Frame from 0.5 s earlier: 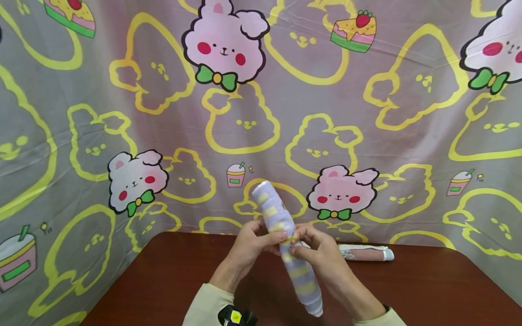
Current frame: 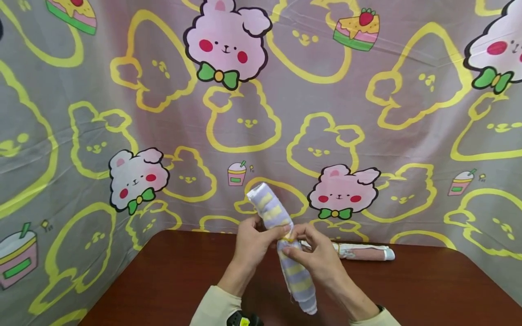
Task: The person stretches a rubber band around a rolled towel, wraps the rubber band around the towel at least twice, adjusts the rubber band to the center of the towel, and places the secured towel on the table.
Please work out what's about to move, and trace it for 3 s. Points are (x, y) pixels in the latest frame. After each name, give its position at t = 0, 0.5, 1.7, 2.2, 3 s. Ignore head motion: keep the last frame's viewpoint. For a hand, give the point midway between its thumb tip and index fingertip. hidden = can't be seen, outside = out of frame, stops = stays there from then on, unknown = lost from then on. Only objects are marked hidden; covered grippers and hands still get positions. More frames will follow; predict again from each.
rolled purple and yellow striped towel: (286, 246) (283, 245) (290, 229) (303, 229) (326, 232)
yellow rubber band: (288, 240) (282, 237) (295, 231) (309, 230) (333, 233)
left hand: (283, 225) (278, 221) (268, 216) (279, 226) (305, 232)
right hand: (287, 244) (287, 241) (304, 238) (319, 234) (342, 234)

